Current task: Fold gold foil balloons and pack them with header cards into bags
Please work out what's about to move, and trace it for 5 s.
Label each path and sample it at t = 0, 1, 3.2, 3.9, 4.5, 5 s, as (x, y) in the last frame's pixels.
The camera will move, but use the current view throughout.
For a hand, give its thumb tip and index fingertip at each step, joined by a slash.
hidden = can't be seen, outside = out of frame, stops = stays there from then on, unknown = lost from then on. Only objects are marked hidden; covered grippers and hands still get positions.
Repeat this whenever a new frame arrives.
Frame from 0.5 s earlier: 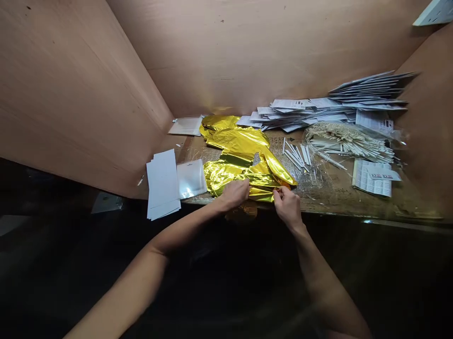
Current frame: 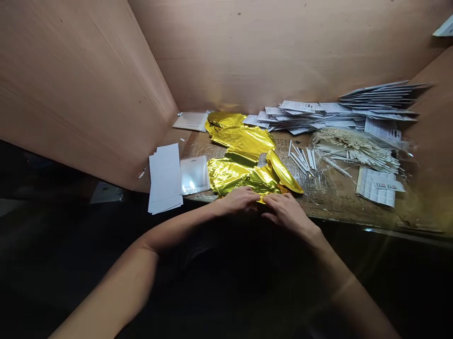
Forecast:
gold foil balloon: (261, 199) (256, 213) (211, 205) hidden hidden hidden
white printed header card: (168, 176) (168, 176) (132, 157) (242, 218) (242, 197) (238, 191)
left hand: (255, 203)/(259, 201) (246, 206)/(250, 203) (129, 177)/(137, 188) (222, 202)/(221, 207) (239, 184)/(239, 184) (234, 178)/(235, 179)
right hand: (267, 206)/(266, 202) (253, 194)/(259, 199) (210, 196)/(210, 194) (226, 213)/(235, 211) (287, 173)/(284, 180) (275, 177)/(278, 185)

